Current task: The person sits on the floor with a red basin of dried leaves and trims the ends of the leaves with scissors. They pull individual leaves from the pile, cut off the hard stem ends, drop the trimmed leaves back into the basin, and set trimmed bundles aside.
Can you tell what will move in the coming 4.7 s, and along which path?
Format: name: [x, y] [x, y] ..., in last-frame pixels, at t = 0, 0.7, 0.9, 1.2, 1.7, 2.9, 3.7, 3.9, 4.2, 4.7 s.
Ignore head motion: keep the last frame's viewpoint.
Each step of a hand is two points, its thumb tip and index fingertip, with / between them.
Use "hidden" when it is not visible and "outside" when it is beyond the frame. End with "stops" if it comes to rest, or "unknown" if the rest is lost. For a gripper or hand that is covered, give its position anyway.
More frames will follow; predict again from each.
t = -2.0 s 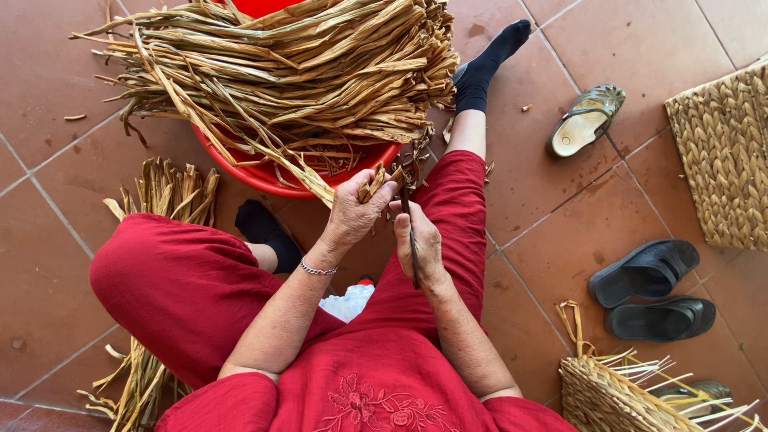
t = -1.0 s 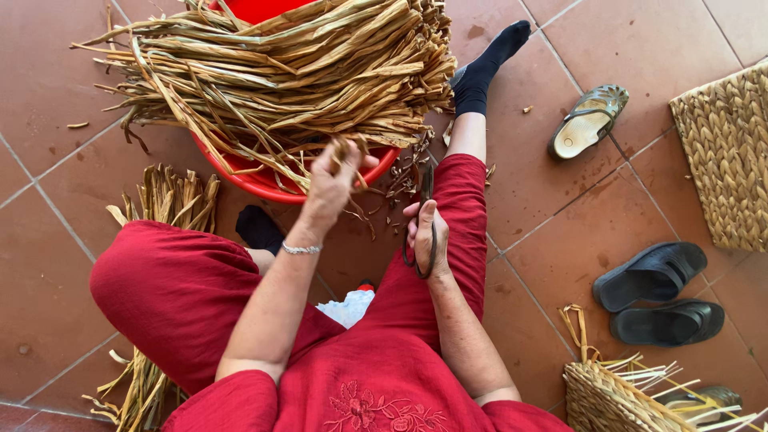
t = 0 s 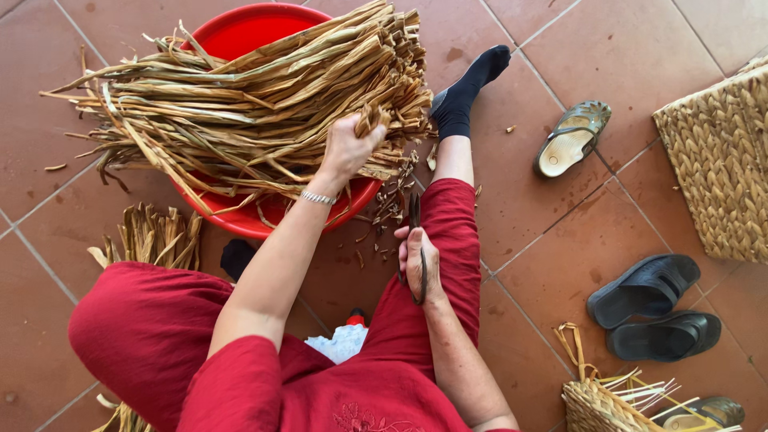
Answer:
black metal scissors: [415, 242] [400, 248] [400, 249] [399, 252] [416, 246] [402, 240] [401, 240] [403, 241] [410, 238] [433, 232]
small bunch of dried leaves: [276, 168] [275, 204] [275, 206] [276, 207] [248, 190] [265, 176] [282, 159] [279, 157] [263, 177] [276, 197]
left hand: [385, 127]/[386, 123] [385, 209]/[386, 208] [386, 211]/[386, 210] [388, 218]/[388, 220] [307, 144]/[314, 145] [359, 146]/[361, 135] [396, 111]/[392, 93] [392, 104]/[386, 94] [367, 160]/[359, 159] [381, 233]/[381, 219]
right hand: [419, 230]/[399, 236] [392, 237]/[390, 238] [394, 238]/[391, 245] [394, 240]/[387, 242] [431, 221]/[399, 239] [403, 223]/[383, 231] [389, 227]/[384, 232] [395, 229]/[386, 231] [392, 230]/[390, 221] [403, 229]/[416, 208]

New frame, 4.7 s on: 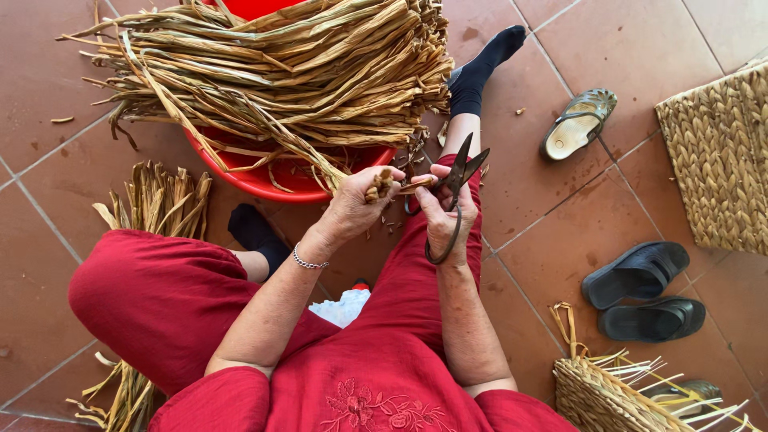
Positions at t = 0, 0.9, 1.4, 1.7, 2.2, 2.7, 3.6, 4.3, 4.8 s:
black metal scissors: [451, 192] [418, 216] [419, 219] [421, 219] [437, 208] [440, 206] [516, 305] [353, 275] [350, 281]
small bunch of dried leaves: [300, 149] [304, 150] [305, 151] [304, 151] [307, 153] [308, 158] [362, 214] [263, 124] [275, 133]
left hand: [400, 191]/[400, 177] [400, 182]/[400, 178] [401, 190]/[402, 186] [404, 189]/[405, 187] [414, 209]/[411, 159] [404, 228]/[427, 175] [332, 151]/[338, 157] [216, 26]/[228, 20] [250, 68]/[268, 64]
right hand: [421, 188]/[435, 168] [415, 210]/[407, 204] [417, 214]/[405, 204] [425, 210]/[402, 223] [409, 211]/[416, 187] [412, 203]/[416, 191] [488, 322]/[484, 305] [352, 279]/[357, 273] [344, 280]/[348, 272]

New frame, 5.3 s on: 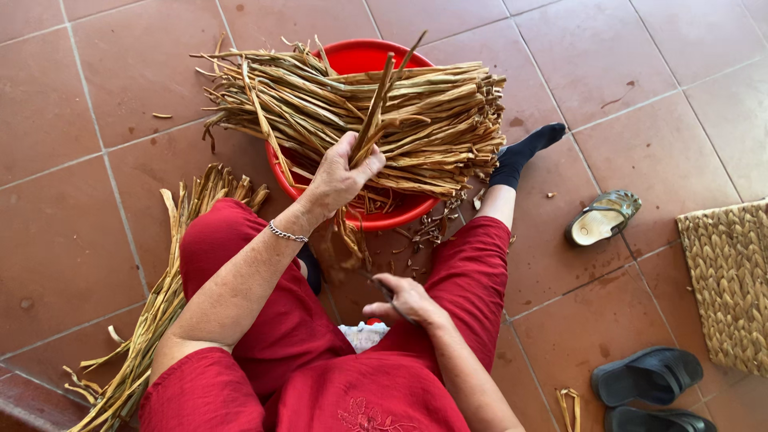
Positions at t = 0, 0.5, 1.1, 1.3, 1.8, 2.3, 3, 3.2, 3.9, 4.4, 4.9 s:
black metal scissors: [389, 295] [437, 255] [440, 257] [444, 257] [454, 256] [461, 259] [460, 258] [457, 258] [470, 259] [424, 266] [422, 260]
small bunch of dried leaves: [356, 162] [375, 212] [376, 218] [375, 219] [375, 226] stops
left hand: [381, 157]/[374, 155] [399, 193]/[396, 194] [410, 212]/[402, 201] [409, 214]/[401, 204] [410, 228]/[408, 218] [407, 224]/[408, 222] [403, 223]/[409, 224] [400, 232]/[407, 226] [391, 227]/[400, 223] [396, 221]/[398, 223] [395, 218]/[397, 227]
right hand: [364, 310]/[373, 276] [425, 249]/[437, 217] [437, 251]/[428, 241] [445, 252]/[432, 249] [453, 254]/[443, 232] [468, 255]/[444, 247] [463, 251]/[441, 250] [469, 255]/[437, 247] [486, 257]/[451, 250] [420, 256]/[412, 249] [416, 256]/[415, 241]

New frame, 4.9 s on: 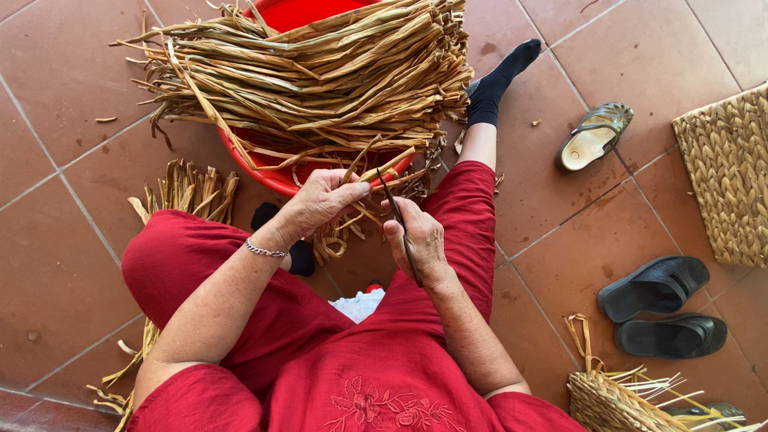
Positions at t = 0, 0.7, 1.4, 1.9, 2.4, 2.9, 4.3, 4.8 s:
black metal scissors: [398, 223] [402, 230] [409, 210] [431, 219] [431, 213] [428, 219] [409, 239] [402, 235]
small bunch of dried leaves: [343, 197] [319, 187] [315, 216] [268, 189] [74, 198] [143, 328] hidden hidden
thick bundle of dried leaves: [185, 204] [185, 204] [185, 204] [185, 204] [185, 204] [185, 204] [148, 312] [153, 309]
left hand: [364, 184]/[368, 193] [333, 166]/[345, 172] [301, 212]/[314, 220] [279, 192]/[274, 142] outside [19, 413]/[50, 394] [230, 251]/[156, 219] [196, 241]/[161, 231]
right hand: [389, 221]/[389, 204] [424, 208]/[381, 219] [435, 190]/[390, 202] [456, 188]/[417, 200] [452, 178]/[414, 192] [437, 180]/[408, 200] [378, 197]/[373, 196] [367, 208]/[367, 196]

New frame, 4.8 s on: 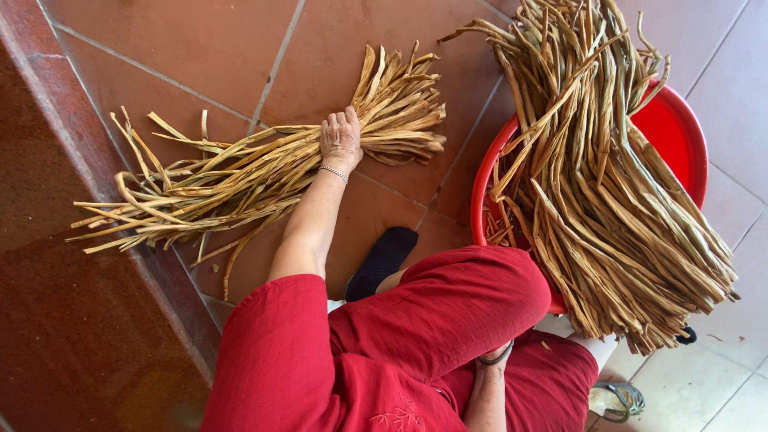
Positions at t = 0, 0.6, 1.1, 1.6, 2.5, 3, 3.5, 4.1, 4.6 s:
black metal scissors: [494, 354] [498, 338] [508, 346] [502, 344] [511, 333] [516, 319] [515, 318] [526, 339] [537, 358]
red plastic basin: [589, 194] [589, 194] [589, 194] [589, 194] [589, 194] [589, 194] [589, 194] [527, 198] [514, 199]
large pile of dried leaves: [600, 180] [600, 180] [600, 180] [600, 180] [600, 180] [600, 180] [600, 180] [543, 182] [522, 182]
thick bundle of dried leaves: [282, 162] [173, 226] outside [44, 364] [90, 261] stops
left hand: [359, 136]/[352, 96] [214, 159]/[148, 82] outside [80, 267]/outside outside unknown
right hand: [500, 306]/[500, 286] [544, 314]/[501, 300] [532, 311]/[489, 304] [521, 309]/[490, 311] [544, 317]/[535, 308] [533, 295]/[535, 295] [538, 296]/[537, 295] [544, 315]/[548, 315] [549, 340]/[551, 337]

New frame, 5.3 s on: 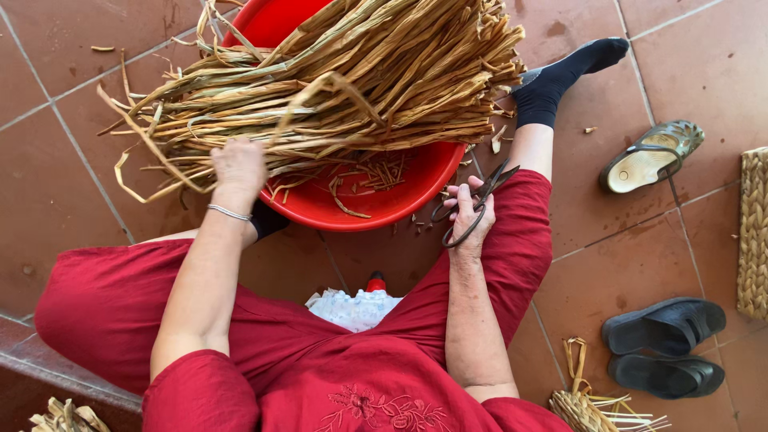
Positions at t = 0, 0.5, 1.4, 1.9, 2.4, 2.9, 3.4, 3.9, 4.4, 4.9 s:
black metal scissors: [473, 203] [448, 201] [424, 225] [434, 234] [439, 235] [435, 235] [464, 230] [454, 222] [438, 223] [435, 229]
large pile of dried leaves: [336, 86] [333, 89] [337, 102] stops
a few long dried leaves: [222, 162] [228, 147] [269, 184] [278, 186] [280, 184] [279, 185] [260, 172] [258, 183] [285, 182] [285, 180]
left hand: [261, 158]/[264, 145] [357, 114]/[370, 89] [412, 183]/[414, 181] [425, 189]/[427, 193] [431, 199]/[429, 204] [425, 197]/[424, 202] [378, 151]/[373, 151] [366, 184]/[365, 187] [420, 187]/[419, 184] [429, 190]/[425, 193]
right hand: [467, 182]/[472, 175] [438, 182]/[445, 165] [417, 214]/[416, 197] [429, 224]/[426, 217] [437, 223]/[424, 221] [438, 226]/[421, 220] [485, 214]/[456, 203] [467, 202]/[441, 201] [436, 210]/[426, 198] [434, 222]/[425, 210]

